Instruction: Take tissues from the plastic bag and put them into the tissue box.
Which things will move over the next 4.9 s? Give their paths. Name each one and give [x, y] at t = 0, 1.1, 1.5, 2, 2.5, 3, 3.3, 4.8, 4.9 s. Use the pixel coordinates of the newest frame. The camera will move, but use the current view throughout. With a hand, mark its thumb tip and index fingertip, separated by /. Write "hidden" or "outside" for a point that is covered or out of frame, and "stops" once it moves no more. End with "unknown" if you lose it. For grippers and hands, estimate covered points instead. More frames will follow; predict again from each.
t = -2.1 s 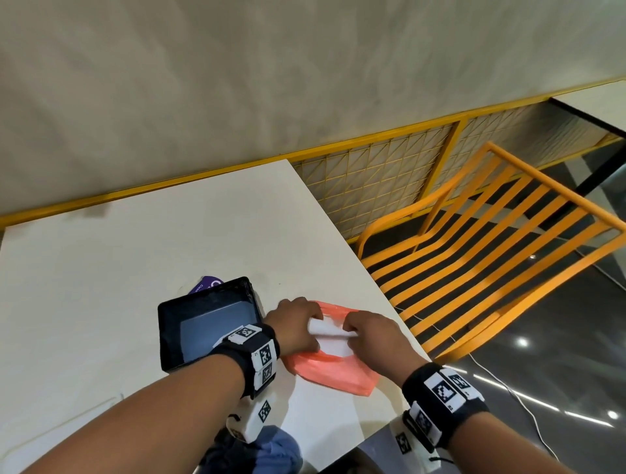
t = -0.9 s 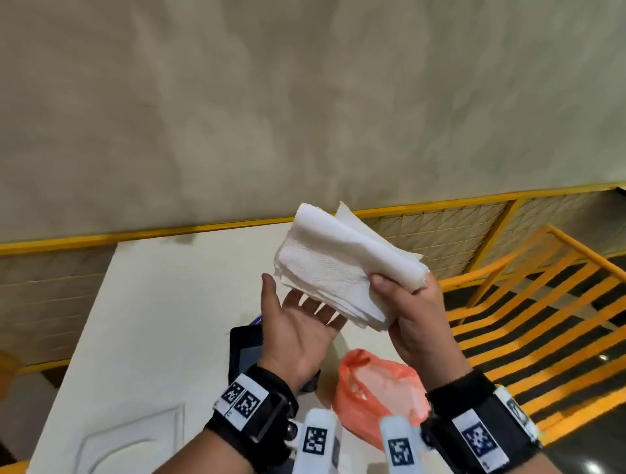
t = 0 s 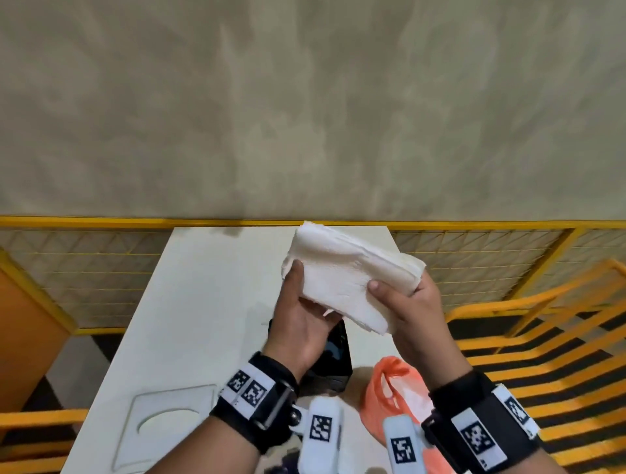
orange plastic bag: [394, 397] [394, 397] [394, 397] [435, 434] [418, 434] stops
stack of white tissues: [350, 275] [307, 348] [303, 342] [359, 363] [359, 363] [359, 363] [359, 363] hidden hidden
stack of white tissues: hidden hidden hidden hidden [404, 411] [418, 387] [421, 363] [320, 286] [320, 286]
left hand: [304, 260]/[322, 258] [282, 335]/[285, 325] [307, 355]/[298, 374] [433, 401]/[443, 406] [385, 409]/[390, 392] [417, 397]/[419, 383] [417, 352]/[412, 331] [269, 292]/[327, 282] [270, 288]/[327, 278]
right hand: [367, 287]/[381, 261] [331, 337]/[327, 336] [320, 352]/[317, 351] [437, 406]/[426, 409] [428, 422]/[417, 401] [437, 410]/[432, 396] [453, 360]/[436, 337] [336, 325]/[350, 294] [342, 322]/[353, 296]

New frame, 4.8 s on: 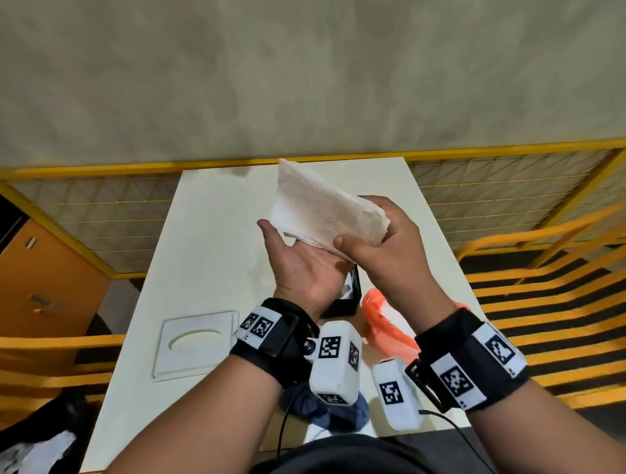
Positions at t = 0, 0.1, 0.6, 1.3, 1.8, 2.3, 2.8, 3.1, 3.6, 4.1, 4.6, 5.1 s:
orange plastic bag: [391, 329] [391, 329] [391, 329] [391, 329] [411, 328] [420, 341] stops
stack of white tissues: [325, 211] [327, 211] [332, 256] [314, 279] [327, 276] stops
stack of white tissues: hidden hidden hidden hidden hidden [412, 331] [413, 332] [428, 314] [399, 254] [340, 206] [319, 211] [326, 220]
left hand: [269, 214]/[330, 203] [269, 209]/[330, 201] [302, 261]/[304, 248] [290, 270]/[292, 262] [373, 294]/[382, 292] [392, 329]/[404, 305] [390, 325]/[397, 314] [406, 310]/[413, 310] [379, 236]/[377, 223] [262, 207]/[304, 216] [265, 201]/[308, 195] [293, 211]/[298, 212]
right hand: [336, 241]/[349, 206] [343, 239]/[353, 208] [357, 266]/[353, 253] [340, 273]/[332, 263] [418, 294]/[412, 297] [428, 347]/[429, 318] [426, 338]/[421, 311] [437, 325]/[432, 296] [425, 254]/[409, 238] [354, 213]/[357, 192] [335, 211]/[333, 195] [344, 222]/[340, 204]

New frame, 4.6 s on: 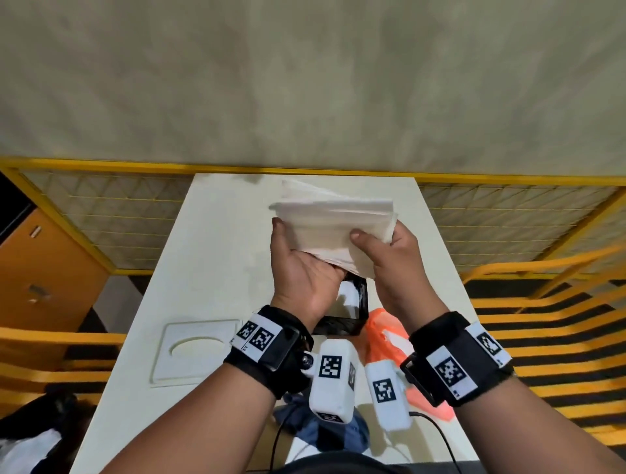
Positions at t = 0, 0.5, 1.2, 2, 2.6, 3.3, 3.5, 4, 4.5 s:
orange plastic bag: [391, 342] [391, 342] [391, 342] [391, 342] [423, 347] [455, 355] stops
stack of white tissues: [335, 229] [341, 237] [327, 286] [325, 289] [327, 289] [330, 300] stops
stack of white tissues: hidden hidden hidden hidden hidden [416, 367] [419, 355] [430, 332] [417, 274]
left hand: [287, 216]/[327, 212] [312, 227]/[314, 227] [310, 282]/[301, 272] [315, 311]/[316, 302] [351, 305]/[357, 300] [396, 363]/[412, 331] [397, 350]/[408, 340] [430, 331]/[436, 310] [391, 267]/[393, 255]
right hand: [355, 231]/[355, 216] [363, 243]/[360, 225] [358, 292]/[352, 282] [339, 310]/[334, 293] [409, 318]/[399, 318] [446, 378]/[435, 365] [444, 363]/[440, 359] [447, 342]/[440, 336] [447, 272]/[449, 249]

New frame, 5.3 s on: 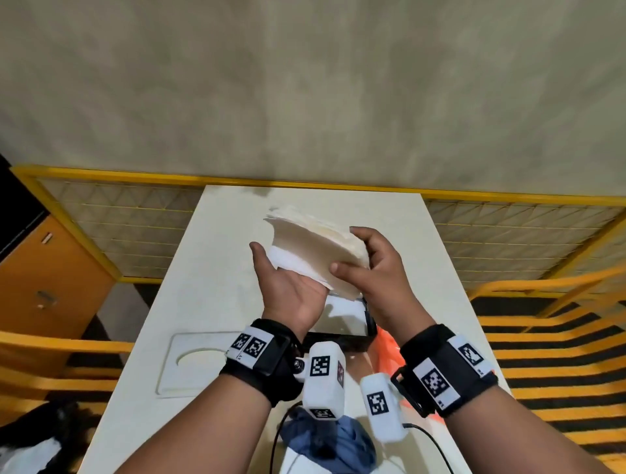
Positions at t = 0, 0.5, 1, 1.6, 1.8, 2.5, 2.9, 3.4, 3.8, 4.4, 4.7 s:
orange plastic bag: [388, 354] [388, 354] [388, 354] [388, 354] [388, 354] [446, 398] [447, 394] [457, 395] [428, 398] stops
stack of white tissues: [315, 250] [343, 267] [337, 306] [333, 308] [348, 316] [332, 318] [332, 318] [332, 318] [332, 318] [332, 318] hidden
stack of white tissues: hidden hidden hidden hidden hidden [445, 374] [449, 357] [498, 287] [433, 299] [353, 281] [342, 306]
left hand: [258, 241]/[312, 233] [313, 254]/[315, 246] [315, 302]/[311, 283] [323, 320]/[316, 327] [337, 308]/[338, 300] [401, 387]/[415, 361] [405, 387]/[420, 346] [413, 377]/[421, 359] [389, 298]/[382, 272] [318, 264]/[322, 268] [312, 293]/[314, 293]
right hand: [332, 268]/[342, 235] [362, 268]/[364, 246] [362, 302]/[359, 283] [348, 322]/[341, 325] [401, 320]/[392, 316] [435, 410]/[437, 374] [441, 386]/[435, 375] [478, 301]/[479, 293] [406, 312]/[406, 297] [364, 272]/[356, 262] [362, 305]/[360, 293]

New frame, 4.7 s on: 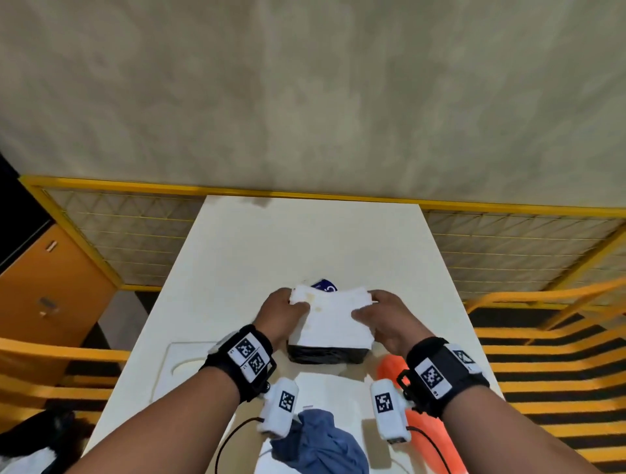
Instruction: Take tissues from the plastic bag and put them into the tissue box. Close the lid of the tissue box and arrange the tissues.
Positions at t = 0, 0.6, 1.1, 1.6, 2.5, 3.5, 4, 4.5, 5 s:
black tissue box: [330, 347] [330, 347] [327, 323] stops
white slotted box lid: [187, 367] [187, 367] [187, 367] [187, 367] [201, 369] [305, 307] [326, 302] [326, 309] [324, 309]
left hand: [306, 304]/[308, 303] [326, 322]/[320, 291] [327, 336]/[322, 314] [284, 361]/[285, 341] [234, 388]/[214, 376] [316, 348]/[313, 313] [295, 300]/[289, 307] [294, 306]/[287, 313] [317, 326]/[284, 296]
right hand: [355, 317]/[354, 304] [341, 317]/[346, 291] [329, 331]/[332, 316] [357, 340]/[354, 323] [375, 352]/[375, 333] [335, 305]/[325, 296] [362, 301]/[352, 296] [364, 309]/[358, 310] [360, 309]/[361, 293]

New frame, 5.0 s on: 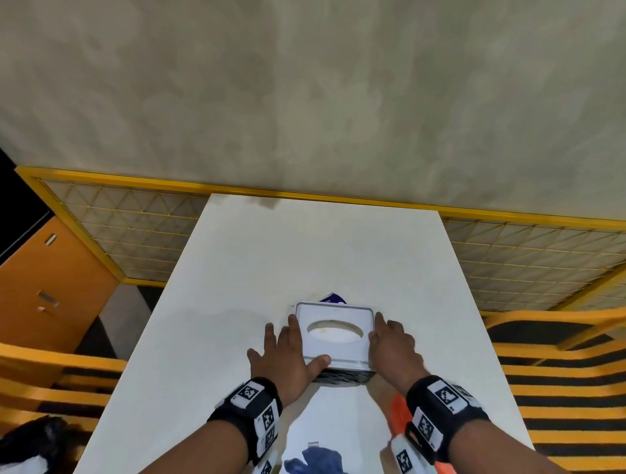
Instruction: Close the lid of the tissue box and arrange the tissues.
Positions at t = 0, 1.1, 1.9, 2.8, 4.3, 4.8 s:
stack of white tissues: [335, 332] hidden hidden hidden [336, 327] [333, 318]
left hand: [327, 355]/[291, 316] [327, 355]/[290, 316] [327, 354]/[292, 316] [327, 354]/[292, 315] [330, 355]/[326, 337] [317, 322]/[324, 316]
right hand: [374, 335]/[376, 315] [332, 336]/[337, 338] [332, 339]/[317, 331] [322, 332]/[328, 337] [338, 308]/[340, 317] [355, 319]/[349, 320]

